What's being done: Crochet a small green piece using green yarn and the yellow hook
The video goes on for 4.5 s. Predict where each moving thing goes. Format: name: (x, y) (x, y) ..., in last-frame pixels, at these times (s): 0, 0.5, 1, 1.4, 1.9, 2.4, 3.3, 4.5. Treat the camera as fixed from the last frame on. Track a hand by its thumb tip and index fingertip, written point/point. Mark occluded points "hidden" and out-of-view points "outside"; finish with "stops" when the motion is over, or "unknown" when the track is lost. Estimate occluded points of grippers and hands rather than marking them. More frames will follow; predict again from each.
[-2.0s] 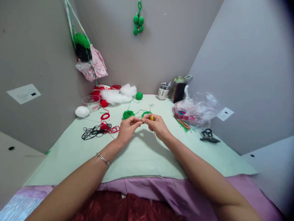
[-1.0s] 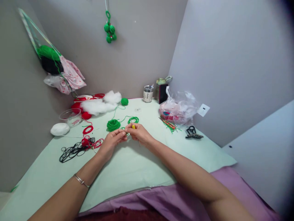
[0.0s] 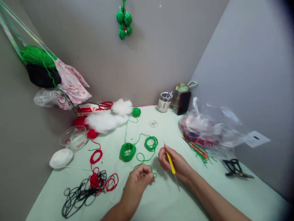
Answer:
yellow crochet hook: (171, 163) (172, 157) (172, 161) (169, 162) (161, 156) (181, 157) hidden (175, 150)
green yarn crochet piece: (153, 175) (156, 184) (157, 182) (157, 186) (149, 171) (153, 167) (153, 146) (148, 144)
left hand: (157, 174)/(151, 178) (158, 185)/(152, 188) (160, 187)/(156, 186) (158, 191)/(154, 190) (149, 174)/(147, 178) (151, 164)/(151, 170) (152, 141)/(148, 148) (147, 142)/(143, 140)
right hand: (163, 144)/(159, 159) (162, 144)/(162, 153) (164, 146)/(161, 154) (158, 150)/(156, 159) (161, 148)/(156, 157) (170, 160)/(163, 162) unknown

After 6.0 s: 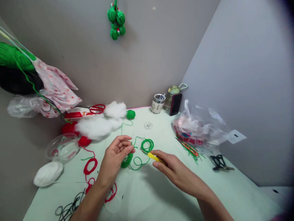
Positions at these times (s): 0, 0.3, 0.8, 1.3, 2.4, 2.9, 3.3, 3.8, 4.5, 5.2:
yellow crochet hook: (154, 158) (156, 171) (178, 163) (169, 166) (165, 149) (168, 149) (167, 149) (168, 150) (166, 150) (170, 154)
green yarn crochet piece: (135, 147) (134, 147) (138, 148) (142, 150) (147, 154) (147, 157) (148, 155) (151, 155) (153, 159) (152, 159)
left hand: (134, 143)/(131, 139) (134, 144)/(130, 141) (138, 147)/(135, 144) (141, 149)/(139, 145) (147, 153)/(146, 150) (136, 143)/(140, 152) (148, 155)/(146, 158) (152, 159)/(149, 162) (134, 143)/(144, 147) (128, 143)/(146, 141)
right hand: (153, 160)/(147, 159) (150, 176)/(147, 179) (161, 158)/(152, 156) (154, 159)/(147, 155) (157, 148)/(151, 151) (160, 148)/(154, 151) (160, 148)/(153, 151) (158, 150)/(151, 150) (160, 151)/(154, 152) (160, 153)/(154, 153)

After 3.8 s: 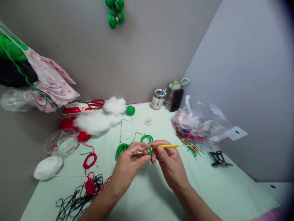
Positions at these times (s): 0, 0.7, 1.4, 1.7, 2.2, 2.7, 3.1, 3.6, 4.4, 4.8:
yellow crochet hook: (167, 146) (166, 146) (170, 150) (171, 152) (174, 149) (174, 153) (173, 151) (173, 151) (171, 152) (171, 153)
left hand: (151, 155)/(148, 158) (132, 138)/(143, 142) (127, 138)/(145, 137) (130, 147)/(144, 166) (147, 148)/(150, 143) (147, 149)/(149, 147) (149, 151)/(148, 140) (149, 150)/(149, 142) (151, 154)/(138, 130) (153, 156)/(138, 130)
right hand: (157, 145)/(150, 146) (159, 147)/(153, 148) (159, 149)/(154, 149) (159, 152)/(152, 152) (160, 148)/(155, 148) (158, 151)/(152, 150) (158, 149)/(153, 149) (158, 149)/(152, 149) (157, 151)/(151, 150) (155, 152)/(151, 152)

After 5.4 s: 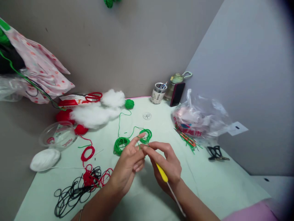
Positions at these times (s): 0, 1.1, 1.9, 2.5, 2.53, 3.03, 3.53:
yellow crochet hook: (162, 172) (179, 148) (177, 150) (174, 150) (174, 150) (167, 168) (177, 146)
left hand: (152, 146)/(144, 133) (149, 144)/(148, 135) (150, 145)/(146, 133) (152, 149)/(148, 136) (152, 149)/(149, 136) (152, 146)/(151, 139) (150, 145)/(146, 134)
right hand: (152, 153)/(144, 147) (160, 145)/(154, 144) (160, 148)/(152, 149) (158, 146)/(151, 146) (157, 145)/(151, 146) (155, 151)/(147, 147) (162, 144)/(156, 145)

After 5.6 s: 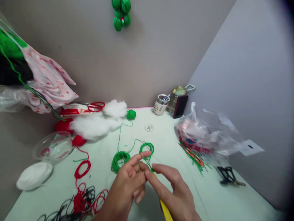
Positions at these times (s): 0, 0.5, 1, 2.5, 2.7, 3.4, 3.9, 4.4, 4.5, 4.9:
yellow crochet hook: (166, 211) (181, 174) (183, 186) (183, 171) (181, 173) (184, 186) (167, 201) (179, 171) (179, 163) (166, 208)
green yarn crochet piece: (151, 169) (150, 170) (150, 171) (150, 170) (151, 171) (150, 170) (147, 166) (151, 173) (151, 174) (145, 168)
left hand: (152, 167)/(150, 154) (154, 171)/(153, 158) (155, 170)/(151, 157) (152, 168)/(149, 154) (154, 171)/(151, 154) (154, 168)/(153, 157) (155, 169)/(152, 156) (154, 172)/(153, 156) (153, 171)/(153, 157) (154, 170)/(151, 153)
right hand: (153, 179)/(150, 170) (161, 169)/(154, 167) (158, 176)/(150, 175) (167, 167)/(159, 169) (163, 169)/(155, 170) (163, 174)/(153, 169) (153, 178)/(143, 170) (162, 168)/(154, 168) (168, 164)/(159, 167) (157, 181)/(146, 175)

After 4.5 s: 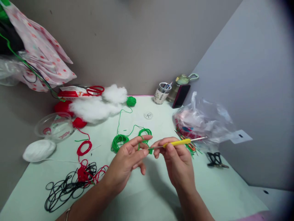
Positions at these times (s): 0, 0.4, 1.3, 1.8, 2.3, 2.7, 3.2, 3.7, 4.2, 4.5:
yellow crochet hook: (177, 143) (162, 177) (177, 149) (175, 173) (179, 150) (179, 171) (178, 153) (177, 159) (180, 151) (177, 143)
green yarn crochet piece: (150, 151) (145, 146) (149, 150) (149, 150) (151, 149) (149, 149) (151, 149) (148, 148) (150, 152) (150, 151)
right hand: (167, 144)/(158, 146) (155, 157)/(146, 151) (162, 145)/(156, 146) (156, 157)/(147, 152) (162, 146)/(155, 146) (156, 156)/(149, 151) (161, 147)/(154, 146) (158, 152)/(151, 150) (164, 147)/(157, 148) (168, 143)/(159, 146)

